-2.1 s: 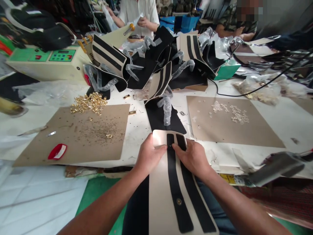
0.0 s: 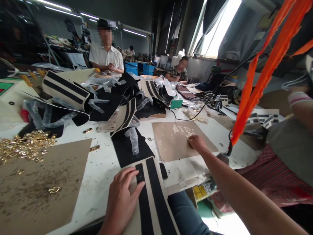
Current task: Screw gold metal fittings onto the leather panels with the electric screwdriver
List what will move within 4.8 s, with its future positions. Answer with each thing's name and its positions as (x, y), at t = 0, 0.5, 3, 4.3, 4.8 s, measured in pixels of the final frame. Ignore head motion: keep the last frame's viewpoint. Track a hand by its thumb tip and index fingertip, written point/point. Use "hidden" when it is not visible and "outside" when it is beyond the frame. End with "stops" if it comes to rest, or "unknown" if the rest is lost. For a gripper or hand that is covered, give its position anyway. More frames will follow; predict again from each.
beige and black striped leather panel: (148, 202) (150, 225) (151, 227) (147, 215) (147, 217)
grey electric screwdriver: (221, 163) (221, 163) (208, 159) hidden hidden
left hand: (141, 180)/(139, 174) (141, 185)/(139, 177) (142, 188)/(141, 177) (146, 190)/(142, 181) (146, 185)/(143, 181)

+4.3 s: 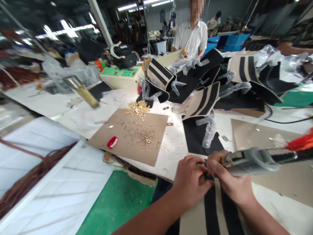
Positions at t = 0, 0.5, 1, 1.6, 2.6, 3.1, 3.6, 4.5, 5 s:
beige and black striped leather panel: (210, 206) (209, 206) (207, 207) (212, 207) outside hidden hidden hidden hidden
striped leather panel with wrapped handle: (203, 136) (203, 136) (203, 136) (203, 136) (203, 136) (203, 136) (203, 136) (169, 193) (142, 200)
left hand: (212, 183)/(211, 172) (206, 176)/(203, 169) (209, 185)/(207, 174) (210, 178)/(210, 170) unknown

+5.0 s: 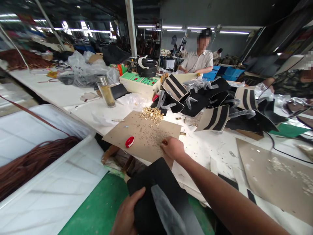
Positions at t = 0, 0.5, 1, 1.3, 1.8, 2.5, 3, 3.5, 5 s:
striped leather panel with wrapped handle: (161, 202) (185, 200) (203, 186) (204, 187) (204, 187) (203, 184) (203, 185) (204, 188) outside
small gold metal fitting: (162, 144) (223, 162) (222, 176) (222, 177) (222, 175) (223, 177) stops
left hand: (148, 189)/(149, 185) (179, 166)/(179, 164) (202, 162)/(198, 160) (203, 163)/(199, 161) (201, 163)/(199, 161) (200, 162)/(198, 160) (201, 162)/(198, 160) (202, 165)/(200, 162) outside/(234, 222)
right hand: (162, 146)/(162, 146) (221, 161)/(221, 163) (225, 179)/(224, 180) (225, 179)/(225, 182) (225, 179)/(220, 176) (227, 180)/(223, 180) (226, 180)/(221, 179) (247, 183)/(238, 176) outside/(251, 222)

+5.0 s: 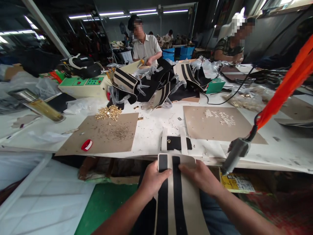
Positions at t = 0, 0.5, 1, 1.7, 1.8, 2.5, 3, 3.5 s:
striped leather panel with wrapped handle: (177, 199) (172, 172) (172, 166) (166, 161) (167, 158) (169, 156) (170, 156) (170, 159)
left hand: (172, 169)/(169, 165) (167, 143)/(165, 143) (163, 139)/(163, 140) (162, 151)/(162, 155) (162, 147)/(162, 151) (163, 137)/(164, 138) (163, 139)/(163, 140) (164, 138)/(169, 137)
right hand: (179, 164)/(177, 159) (173, 140)/(175, 144) (171, 137)/(173, 141) (169, 149)/(168, 151) (169, 145)/(168, 147) (171, 137)/(173, 141) stops

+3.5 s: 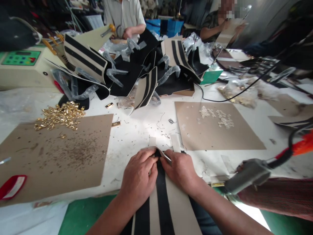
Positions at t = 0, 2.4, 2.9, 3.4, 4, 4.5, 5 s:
striped leather panel with wrapped handle: (164, 201) (169, 213) (169, 217) (167, 217) (167, 208) (168, 209) (167, 222)
grey electric screwdriver: (247, 178) (247, 178) (247, 178) (247, 178) (247, 178) (255, 173) (174, 147)
left hand: (154, 162)/(160, 160) (160, 168)/(158, 165) (159, 170)/(157, 164) (160, 169)/(157, 163) (159, 167)/(160, 159) (160, 168)/(161, 162) (161, 169)/(160, 162)

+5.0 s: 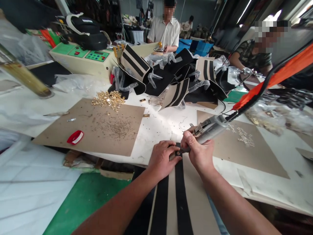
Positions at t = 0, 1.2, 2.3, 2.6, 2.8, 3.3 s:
striped leather panel with wrapped handle: (180, 199) (180, 196) (181, 185) (185, 189) (191, 152) (196, 173)
grey electric screwdriver: (206, 132) (198, 130) outside stops
left hand: (180, 158)/(180, 151) (180, 155)/(179, 151) (155, 165)/(171, 161) (155, 191)/(180, 182) (184, 160)/(182, 154) (193, 167)/(179, 138)
right hand: (184, 133)/(186, 136) (176, 138)/(182, 142) (278, 208)/(289, 196) (295, 225)/(305, 210) (272, 224)/(272, 207) (267, 214)/(250, 187)

